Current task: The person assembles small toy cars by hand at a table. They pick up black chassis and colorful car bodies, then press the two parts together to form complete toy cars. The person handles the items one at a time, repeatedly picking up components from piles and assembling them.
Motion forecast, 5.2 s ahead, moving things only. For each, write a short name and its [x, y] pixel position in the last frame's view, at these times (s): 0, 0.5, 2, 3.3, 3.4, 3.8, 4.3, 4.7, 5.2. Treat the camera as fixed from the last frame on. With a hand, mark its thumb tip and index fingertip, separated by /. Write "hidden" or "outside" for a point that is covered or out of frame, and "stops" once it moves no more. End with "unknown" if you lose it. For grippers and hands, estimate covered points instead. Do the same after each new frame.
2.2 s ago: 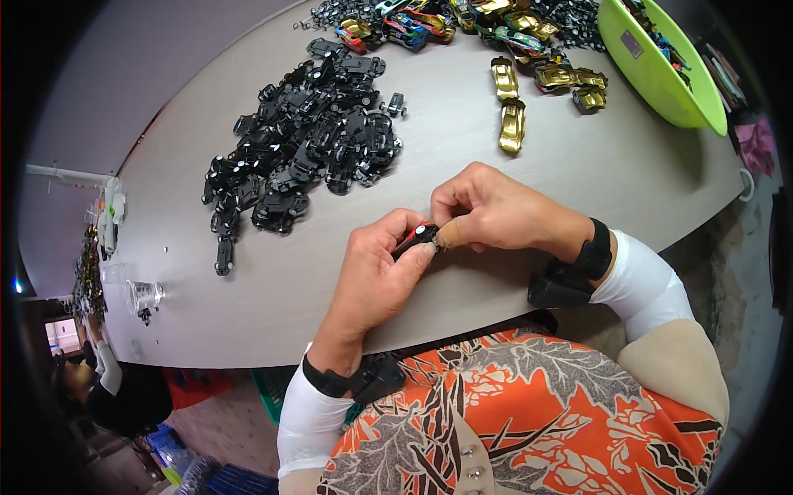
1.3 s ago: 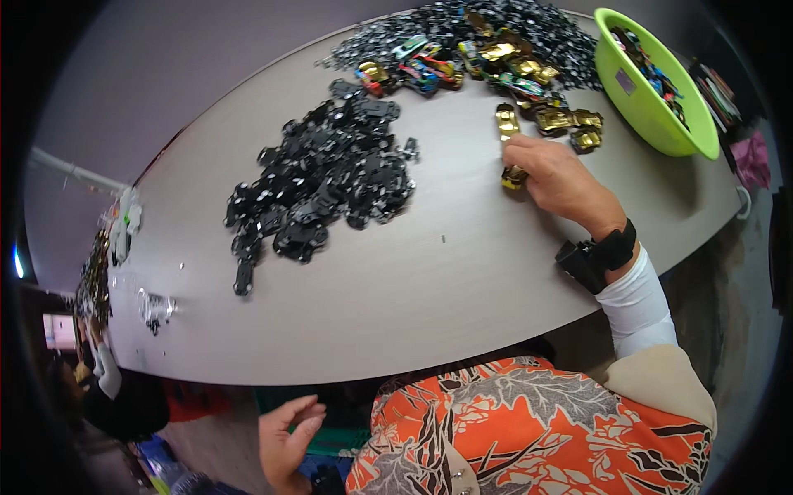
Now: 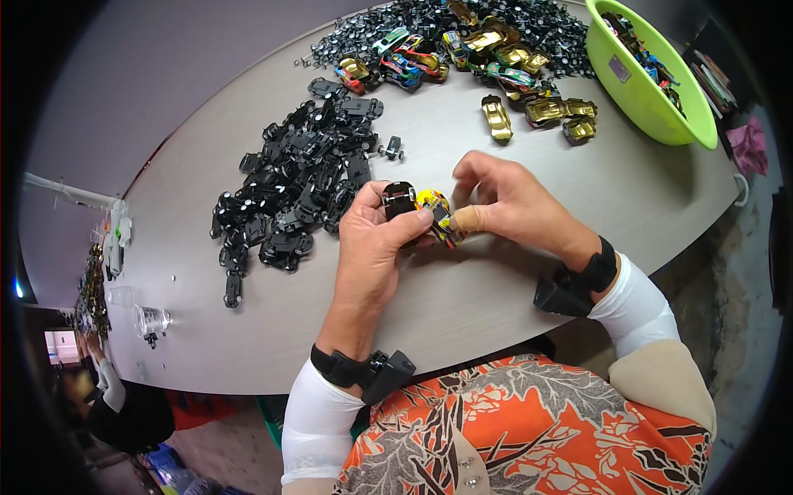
gold and yellow car body: [439, 217] [465, 194] [454, 212] [457, 215] [456, 215] [457, 218] [447, 222] [444, 242] [435, 223]
black car chassis: [399, 203] [414, 215] [438, 219] [445, 225] [445, 226] [447, 226] [438, 233] [440, 244] [429, 232]
small metal prying tool: hidden hidden hidden hidden hidden hidden [476, 202] [472, 234] [461, 219]
left hand: [427, 212]/[408, 193] [420, 200]/[418, 188] [443, 230]/[430, 180] [448, 235]/[439, 189] [449, 234]/[440, 189] [449, 236]/[449, 191] [450, 248]/[450, 216] [455, 253]/[456, 237] [434, 243]/[443, 217]
right hand: [456, 215]/[458, 185] [466, 199]/[461, 175] [463, 226]/[447, 194] [464, 224]/[452, 203] [463, 224]/[451, 203] [460, 231]/[459, 206] [475, 215]/[476, 214] [469, 241]/[467, 236] [463, 222]/[459, 217]

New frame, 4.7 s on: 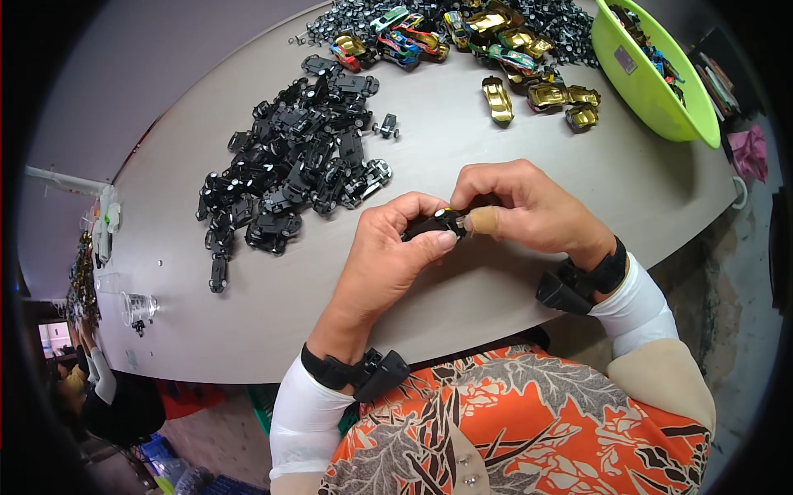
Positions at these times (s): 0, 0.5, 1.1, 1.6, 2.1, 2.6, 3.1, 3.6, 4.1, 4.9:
gold and yellow car body: [440, 224] [431, 204] [413, 217] [432, 234] [433, 241] [426, 238] [429, 243] [295, 412] hidden hidden
black car chassis: [435, 226] [424, 214] [413, 224] [429, 234] [430, 241] [424, 240] [427, 243] [294, 413] hidden hidden
gold and green car body: [497, 100] [497, 100] [497, 100] [497, 100] [497, 100] [497, 100] [497, 100] [497, 100] [493, 95] [466, 161]
black car chassis: [351, 150] [351, 150] [351, 150] [351, 150] [351, 150] [351, 150] [351, 150] [351, 150] [351, 150] [386, 155]
black car chassis: [367, 183] [367, 183] [367, 183] [367, 183] [367, 183] [367, 183] [367, 183] [367, 183] [367, 183] [401, 200]
small metal prying tool: [470, 217] [458, 201] [470, 193] [465, 225] [463, 237] [455, 214] [458, 230] [504, 139] hidden hidden
left hand: [451, 236]/[452, 219] [429, 226]/[439, 199] [429, 213]/[432, 196] [450, 247]/[451, 235] [449, 253]/[452, 245] [441, 242]/[441, 242] [447, 253]/[446, 250] [305, 412]/[302, 400] [284, 296]/[276, 274] [381, 219]/[381, 193]
right hand: [466, 224]/[464, 219] [460, 204]/[456, 199] [470, 204]/[464, 201] [465, 237]/[461, 229] [468, 239]/[459, 235] [462, 225]/[460, 222] [459, 233]/[451, 232] [499, 142]/[495, 135] [494, 112]/[495, 93] [469, 184]/[463, 151]

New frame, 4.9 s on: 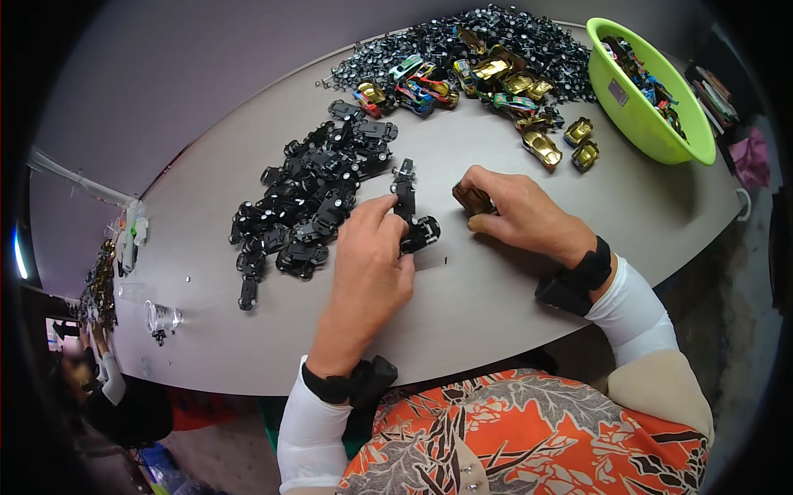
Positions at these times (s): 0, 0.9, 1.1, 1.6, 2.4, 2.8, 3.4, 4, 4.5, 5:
gold and green car body: [473, 200] [462, 318] [452, 276] [451, 222] [463, 193] [452, 200] [448, 199] [453, 208] [452, 183] [457, 195]
black car chassis: [404, 196] [406, 199] [406, 199] [406, 199] [401, 196] [411, 208] [442, 195] [449, 213] [418, 203] [420, 202]
left hand: [399, 252]/[399, 229] [461, 309]/[465, 282] [460, 295]/[463, 255] [454, 224]/[447, 199] [397, 200]/[395, 165] [407, 214]/[402, 176] [440, 214]/[434, 202] [437, 215]/[431, 205] [413, 209]/[417, 174] [421, 208]/[418, 170]
right hand: [476, 221]/[471, 192] [481, 213]/[474, 198] [483, 212]/[478, 204] [452, 254]/[453, 210] [475, 218]/[464, 182] [475, 202]/[448, 187] [460, 218]/[450, 204] [466, 225]/[460, 210] [459, 199]/[453, 157] [458, 208]/[456, 176]

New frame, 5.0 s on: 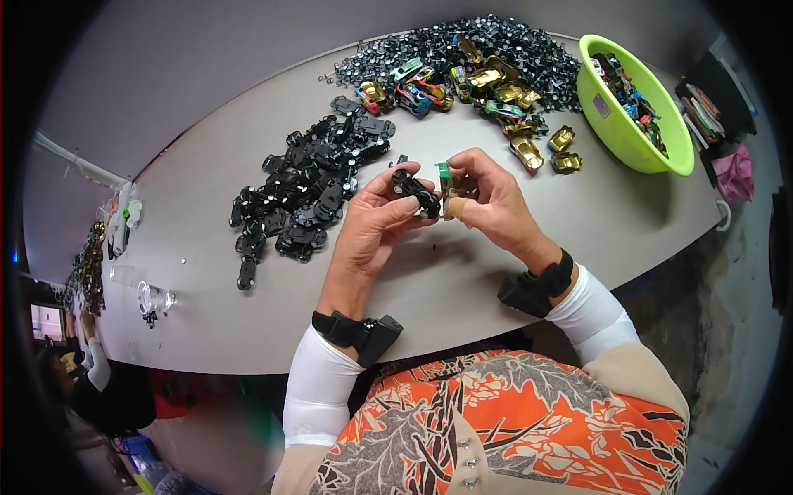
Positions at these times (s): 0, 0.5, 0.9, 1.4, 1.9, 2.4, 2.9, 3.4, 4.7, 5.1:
gold and green car body: [450, 189] [453, 187] [445, 193] [434, 205] [437, 207] [435, 211] [430, 228] [420, 214] [434, 237] [410, 258]
black car chassis: [416, 194] [420, 199] [420, 201] [426, 211] [429, 213] [428, 215] [426, 229] [416, 214] [430, 237] [407, 259]
small metal prying tool: hidden hidden hidden hidden hidden [457, 197] [450, 226] [454, 195] [455, 228] hidden
left hand: [418, 199]/[415, 166] [421, 204]/[421, 173] [420, 206]/[420, 173] [430, 211]/[427, 176] [435, 207]/[439, 175] [437, 228]/[438, 203] [443, 244]/[440, 227] [418, 218]/[420, 199] [443, 246]/[449, 242] [417, 265]/[414, 262]
right hand: [450, 200]/[449, 173] [451, 201]/[452, 171] [443, 207]/[443, 178] [445, 218]/[429, 188] [440, 221]/[432, 194] [458, 201]/[455, 202] [449, 230]/[443, 226] [454, 201]/[447, 196] [453, 233]/[448, 230] [431, 254]/[428, 254]

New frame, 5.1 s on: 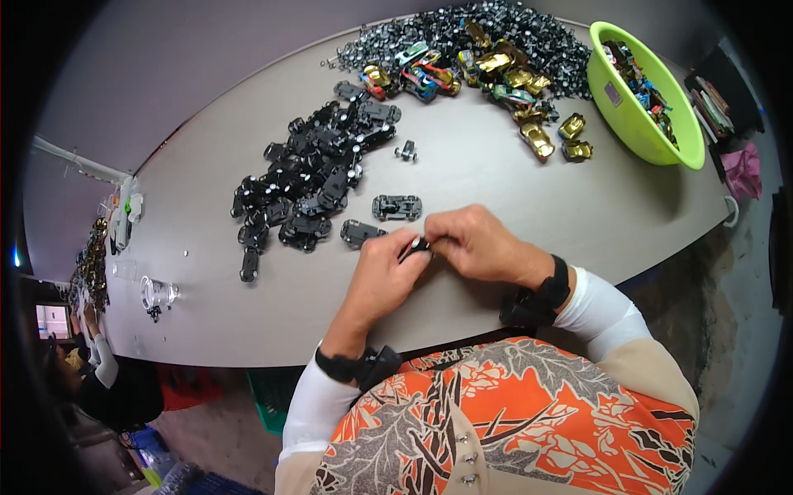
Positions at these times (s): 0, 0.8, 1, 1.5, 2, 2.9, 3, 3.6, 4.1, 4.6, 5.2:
gold, red and white car body: [537, 140] [495, 141] [461, 176] [451, 192] [448, 181] [458, 199] [458, 200] [444, 194] [458, 187] [450, 189] [446, 198]
gold car body: hidden hidden hidden [491, 148] [483, 119] stops
black car chassis: [363, 234] [363, 234] [363, 234] [363, 234] [363, 234] [373, 238] [367, 230] [434, 195] [428, 189] [436, 193] [441, 193]
left hand: [423, 255]/[421, 252] [292, 331]/[295, 316] [430, 203]/[418, 178] [439, 186]/[435, 172] [442, 190]/[434, 171] [363, 247]/[370, 232] [362, 240]/[364, 227] [431, 198]/[422, 185] [422, 192]/[420, 164] [432, 205]/[431, 169] [443, 203]/[445, 172]
right hand: [438, 244]/[435, 244] [503, 159]/[500, 129] [475, 195]/[460, 159] [482, 174]/[482, 141] [468, 187]/[471, 158] [474, 203]/[478, 197] [470, 204]/[476, 199] [455, 206]/[447, 180] [458, 200]/[459, 157] [457, 209]/[449, 174] [452, 211]/[443, 184]

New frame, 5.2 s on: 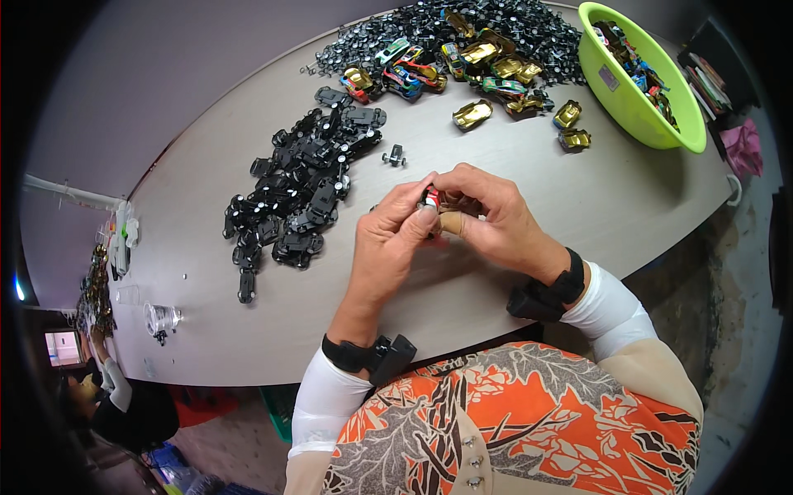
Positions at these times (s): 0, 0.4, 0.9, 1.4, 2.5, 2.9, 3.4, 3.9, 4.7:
gold, red and white car body: [436, 207] [440, 219] [452, 232] [438, 219] [424, 211] [428, 221] [439, 232] [412, 275] hidden
gold car body: [472, 115] [472, 115] [472, 115] [472, 115] [472, 115] [472, 115] [472, 115] [472, 115] [469, 141]
black car chassis: [428, 205] [433, 214] [443, 234] [428, 225] [418, 212] [430, 229] [434, 233] [409, 276] hidden
small metal prying tool: hidden hidden hidden [460, 214] [461, 197] [462, 204] [465, 224] [439, 259] hidden
left hand: [434, 210]/[434, 176] [433, 214]/[443, 190] [438, 225]/[443, 220] [444, 237]/[440, 215] [422, 219]/[412, 189] [440, 214]/[449, 201] [451, 244]/[449, 225] [418, 284]/[414, 271] [371, 255]/[369, 228]
right hand: [444, 218]/[432, 191] [448, 213]/[442, 199] [454, 227]/[457, 208] [468, 225]/[466, 220] [460, 205]/[456, 200] [462, 218]/[463, 217] [468, 232]/[463, 229] [447, 261]/[435, 251] [463, 154]/[460, 147]

